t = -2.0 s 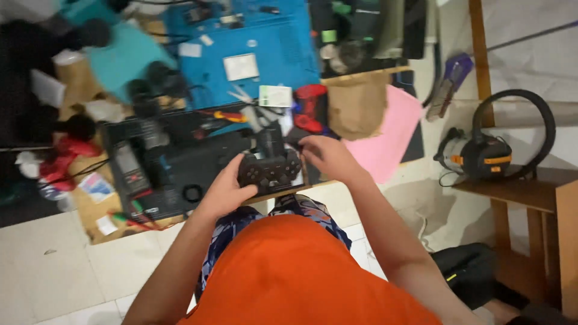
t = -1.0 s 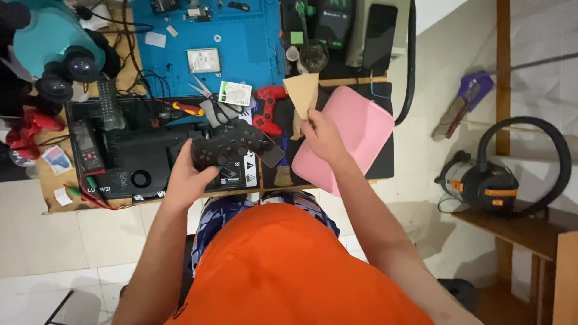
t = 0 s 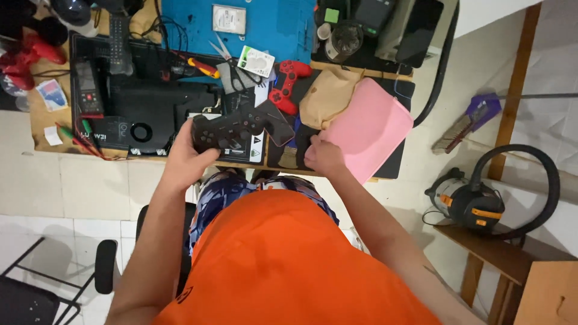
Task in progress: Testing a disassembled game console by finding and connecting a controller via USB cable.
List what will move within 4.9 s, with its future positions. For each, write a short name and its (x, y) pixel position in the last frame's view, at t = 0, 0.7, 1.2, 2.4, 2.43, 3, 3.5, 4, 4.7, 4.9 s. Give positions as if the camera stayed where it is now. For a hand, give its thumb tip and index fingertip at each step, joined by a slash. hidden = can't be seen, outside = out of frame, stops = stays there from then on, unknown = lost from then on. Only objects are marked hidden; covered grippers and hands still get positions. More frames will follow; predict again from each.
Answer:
black game controller: (228, 128) (166, 130) (157, 145) (223, 181) (223, 182) (213, 211) (221, 200) (200, 212) (193, 236) (191, 233)
pink laptop sleeve: (366, 129) (353, 139) (284, 207) stops
wooden drawer with striped box and blue tool: hidden hidden (321, 174) (326, 192) (326, 194) (315, 210) stops
short black USB cable: hidden hidden hidden (335, 190) (335, 190) (335, 190) (308, 197) (293, 219) (240, 230) (240, 233)
left hand: (215, 150)/(213, 128) (160, 152)/(151, 124) (152, 167)/(145, 144) (208, 188)/(215, 177) (208, 190)/(214, 180) (198, 218)/(201, 210) (205, 209)/(213, 189) (184, 219)/(190, 210) (180, 238)/(187, 227) (178, 238)/(182, 228)
right hand: (303, 162)/(313, 144) (306, 158)/(319, 143) (317, 181)/(320, 187) (309, 201)/(325, 196) (308, 205)/(325, 200) (305, 233)/(320, 227) (301, 187)/(307, 185) (289, 224)/(291, 232) (236, 234)/(238, 248) (242, 240)/(254, 244)

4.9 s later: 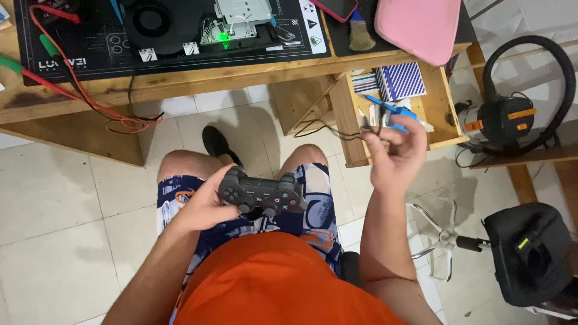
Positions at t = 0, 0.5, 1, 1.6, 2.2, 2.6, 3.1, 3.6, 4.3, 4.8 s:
black game controller: (261, 192) (263, 195) (265, 195) (269, 193) (285, 188) (282, 192) (278, 191) (280, 183) (283, 172) (284, 161)
wooden drawer with striped box and blue tool: (400, 110) (400, 110) (400, 110) (400, 110) (400, 110) (400, 110) (401, 112) (402, 89) (389, 77) (389, 77)
short black USB cable: (348, 135) (367, 153) (419, 119) (357, 123) (348, 115) (373, 113) (372, 109) (372, 109) hidden hidden
left hand: (242, 211)/(247, 185) (245, 212)/(250, 187) (249, 210)/(250, 186) (252, 204)/(260, 183) (267, 199)/(278, 182) (269, 207)/(270, 185) (257, 205)/(271, 182) (261, 195)/(277, 171) (265, 185)/(273, 171) (267, 175)/(276, 159)
right hand: (365, 130)/(392, 119) (394, 134)/(399, 128) (476, 111)/(484, 114) (403, 153)/(409, 152) (352, 116)/(357, 116) (381, 101)/(389, 99) (386, 153)/(397, 154) (375, 114)/(391, 114) (362, 104)/(360, 117) (364, 95)/(364, 103)

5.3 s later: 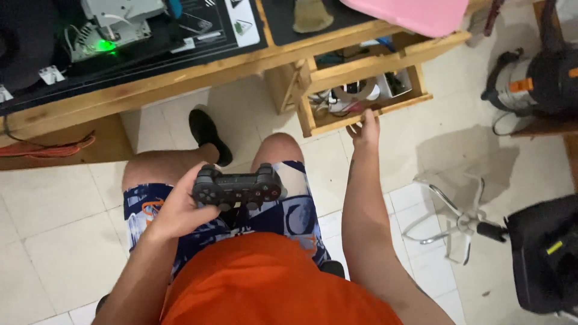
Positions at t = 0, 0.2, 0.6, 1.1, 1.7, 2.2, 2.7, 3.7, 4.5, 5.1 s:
black game controller: (238, 188) (248, 195) (252, 207) (248, 205) (248, 204) (248, 209) (246, 201) (251, 164) (280, 167) (313, 180)
wooden drawer with tape roll and white tray: (361, 95) (363, 113) (366, 121) (366, 124) (366, 124) (368, 135) (369, 138) hidden hidden hidden
wooden drawer with dark blue case: hidden hidden hidden hidden hidden hidden hidden hidden (341, 91) (352, 122)
left hand: (214, 207)/(220, 194) (223, 212)/(231, 198) (226, 223)/(237, 208) (222, 222)/(232, 204) (224, 223)/(234, 202) (223, 224)/(231, 211) (224, 219)/(233, 188) (235, 184)/(240, 156) (258, 183)/(267, 152) (293, 190)/(300, 153)
right hand: (362, 116)/(367, 110) (368, 145)/(374, 137) (373, 158)/(379, 155) (385, 159)/(374, 158) (350, 166)/(364, 162) (357, 188)/(370, 182) (360, 198)/(373, 192) (359, 76)/(359, 76) (343, 80)/(350, 87) (359, 148)/(365, 149)

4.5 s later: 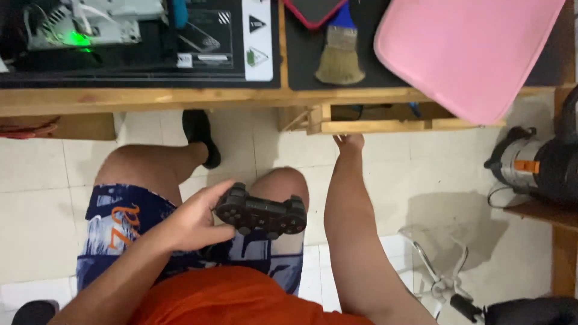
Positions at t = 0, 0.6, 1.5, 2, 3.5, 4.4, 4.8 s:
black game controller: (261, 214) (294, 234) (271, 243) (142, 288) outside outside outside
wooden drawer with dark blue case: (348, 128) (351, 161) hidden hidden hidden hidden hidden
left hand: (231, 227)/(250, 193) (269, 242)/(288, 199) (244, 254)/(259, 203) (121, 308)/(122, 259) outside outside outside
right hand: (353, 119)/(358, 126) (353, 190)/(358, 190) (337, 149)/(326, 144) (266, 187)/(264, 175) outside/(7, 276) outside outside

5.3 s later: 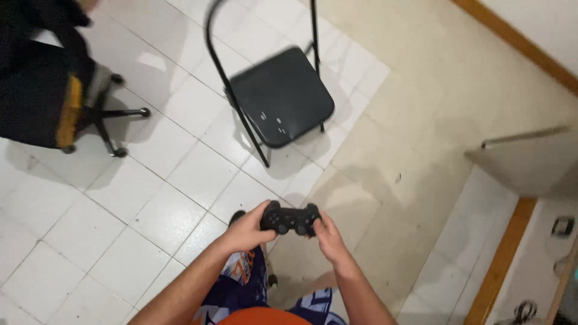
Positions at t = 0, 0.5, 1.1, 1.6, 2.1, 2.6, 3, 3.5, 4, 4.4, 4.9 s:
black game controller: (290, 218) (139, 188) outside outside outside outside outside hidden hidden hidden hidden
left hand: (275, 232)/(279, 215) (110, 226)/(113, 177) outside outside outside outside outside unknown
right hand: (317, 219)/(313, 208) (162, 175)/(172, 191) outside/(11, 141) outside outside outside unknown

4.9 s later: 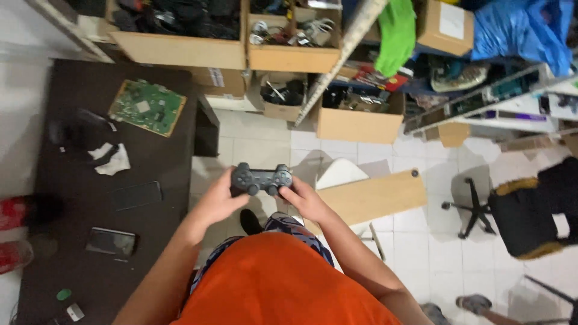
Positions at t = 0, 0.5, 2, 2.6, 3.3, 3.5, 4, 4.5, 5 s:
black game controller: (262, 179) (241, 142) (266, 99) (276, 94) (275, 90) (273, 91) (269, 92) (262, 100) (255, 108)
wooden divided cable box: (294, 38) (294, 38) (297, 54) (297, 46) stops
bundled black cable: hidden hidden (327, 71) (332, 70) (360, 39) (358, 38) (356, 41) (337, 56) hidden
left hand: (249, 196)/(246, 176) (234, 155)/(230, 137) (251, 105)/(255, 91) (262, 97)/(270, 83) (261, 95)/(269, 87) (257, 94)/(265, 86) (252, 97)/(258, 89) (246, 105)/(250, 95) (243, 115)/(244, 99)
right hand: (279, 187)/(282, 192) (259, 149)/(262, 151) (295, 91)/(301, 81) (329, 64)/(330, 69) (393, 30)/(384, 43) (393, 27)/(385, 43) (389, 32)/(380, 45) (335, 59)/(341, 48) (257, 49)/(263, 37)

